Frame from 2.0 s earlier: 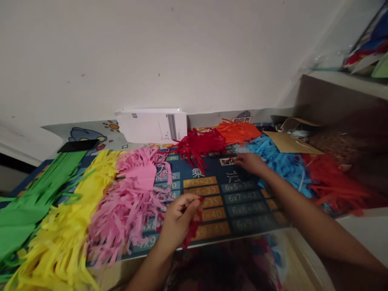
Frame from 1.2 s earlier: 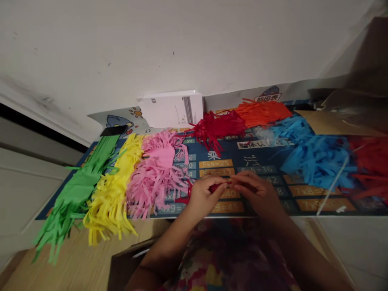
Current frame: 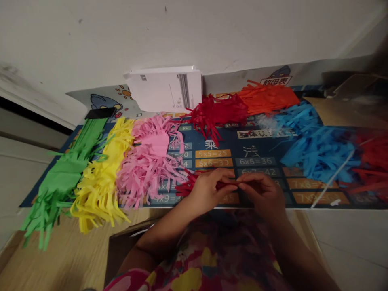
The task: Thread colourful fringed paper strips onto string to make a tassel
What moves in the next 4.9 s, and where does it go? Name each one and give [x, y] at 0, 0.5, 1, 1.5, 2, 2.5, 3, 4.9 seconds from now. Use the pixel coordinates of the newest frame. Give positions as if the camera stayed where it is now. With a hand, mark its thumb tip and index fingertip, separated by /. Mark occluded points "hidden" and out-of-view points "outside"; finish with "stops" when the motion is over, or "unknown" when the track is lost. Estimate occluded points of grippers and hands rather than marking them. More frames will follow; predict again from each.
red fringed paper strip: [197, 184] [196, 183] [195, 182] [200, 177] [204, 179] [224, 198] [215, 203] hidden
thin white string: [332, 181] [332, 181] [332, 181] [332, 181] [332, 181] [286, 146] [254, 190] hidden
left hand: [237, 186]/[237, 178] [239, 185]/[236, 182] [238, 184]/[241, 185] [234, 180]/[235, 181] [242, 186]/[241, 186] [230, 173]/[221, 169] [217, 178]/[211, 174] [161, 151]/[164, 151]
right hand: [239, 183]/[240, 180] [241, 182]/[240, 183] [244, 183]/[240, 183] [301, 157]/[298, 154] unknown

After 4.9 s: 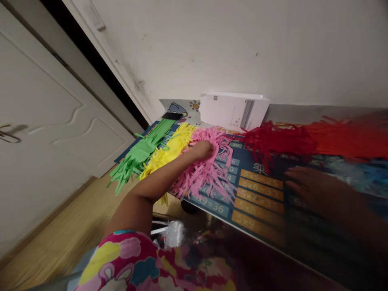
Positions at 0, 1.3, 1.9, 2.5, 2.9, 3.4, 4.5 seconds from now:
pink fringed paper strip: hidden [209, 156] [211, 153] [211, 152] [206, 144] [148, 69] [260, 193]
left hand: [211, 155]/[213, 156] [208, 153]/[210, 155] [208, 153]/[210, 154] [213, 151]/[211, 153] [203, 137]/[201, 137] [176, 57]/[171, 55] [232, 190]/[225, 177]

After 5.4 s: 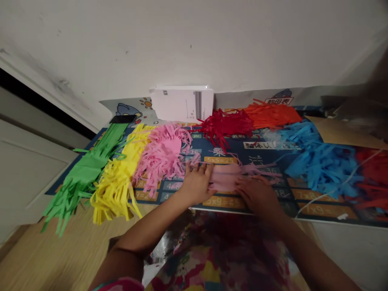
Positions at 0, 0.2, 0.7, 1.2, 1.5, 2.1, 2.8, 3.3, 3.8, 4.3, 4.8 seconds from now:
pink fringed paper strip: [225, 178] [226, 177] [223, 175] [224, 176] [224, 175] [226, 172] [222, 170] [221, 171] [222, 169] [218, 169] [220, 170]
left hand: [217, 191]/[215, 168] [217, 194]/[221, 184] [212, 171]/[209, 173] [212, 169]/[208, 174] [213, 169]/[211, 168] [213, 177]/[215, 174] [208, 172]/[208, 176] [209, 171]/[206, 174] [213, 174]/[213, 174] [211, 172]/[212, 172] [208, 170]/[206, 173]
right hand: [238, 187]/[235, 188] [237, 189]/[233, 188] [232, 170]/[232, 169] [231, 169]/[234, 172] [234, 168]/[237, 168] [239, 176]/[232, 171] [233, 166]/[235, 172] [234, 166]/[240, 172] [233, 169]/[229, 171] [227, 170]/[226, 173] [232, 169]/[235, 170]

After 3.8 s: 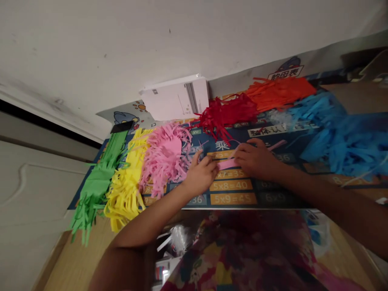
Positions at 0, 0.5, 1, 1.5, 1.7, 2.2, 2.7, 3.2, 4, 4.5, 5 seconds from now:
pink fringed paper strip: [227, 164] [222, 164] [226, 165] [226, 165] [226, 164] [224, 164] [225, 163] [225, 165] [254, 205] [247, 221] [234, 199]
left hand: [217, 171]/[218, 170] [216, 168]/[216, 168] [212, 167]/[210, 170] [212, 166]/[210, 168] [217, 169]/[218, 169] [219, 166]/[220, 164] [215, 168]/[215, 169] [213, 166]/[212, 168] [230, 193]/[238, 190] [244, 190]/[247, 192] [227, 174]/[232, 179]
right hand: [239, 162]/[235, 164] [232, 164]/[231, 167] [238, 162]/[241, 162] [238, 160]/[241, 160] [235, 163]/[237, 166] [229, 163]/[232, 163] [236, 161]/[238, 163] [236, 161]/[238, 162] [238, 186]/[241, 192] [246, 189]/[247, 186] [260, 140]/[255, 141]

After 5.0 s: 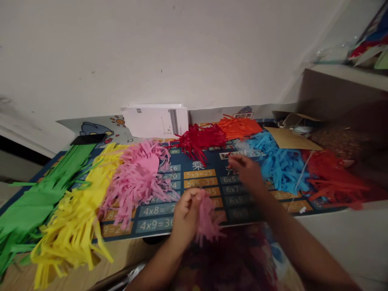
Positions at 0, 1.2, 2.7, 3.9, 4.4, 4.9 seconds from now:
pink fringed paper strip: [207, 217] [206, 220] [215, 205] [226, 229] [202, 219] [203, 225]
thin white string: [303, 173] [303, 173] [303, 173] [243, 179] [207, 196] [206, 201]
left hand: [202, 192]/[206, 197] [212, 201]/[213, 203] [221, 204]/[226, 203] [241, 204]/[236, 206] [201, 198]/[199, 196] [205, 201]/[201, 201]
right hand: [228, 163]/[225, 165] [218, 202]/[219, 197] [225, 202]/[225, 206] [242, 187]/[234, 189] [214, 195]/[211, 204] [209, 202]/[210, 212]

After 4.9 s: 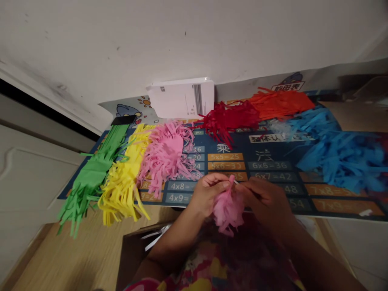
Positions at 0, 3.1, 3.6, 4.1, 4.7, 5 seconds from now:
left hand: [233, 184]/[227, 183] [140, 172]/[137, 173] [137, 170]/[140, 169] [136, 170]/[139, 168] [134, 163]/[139, 163] [141, 162]/[145, 161]

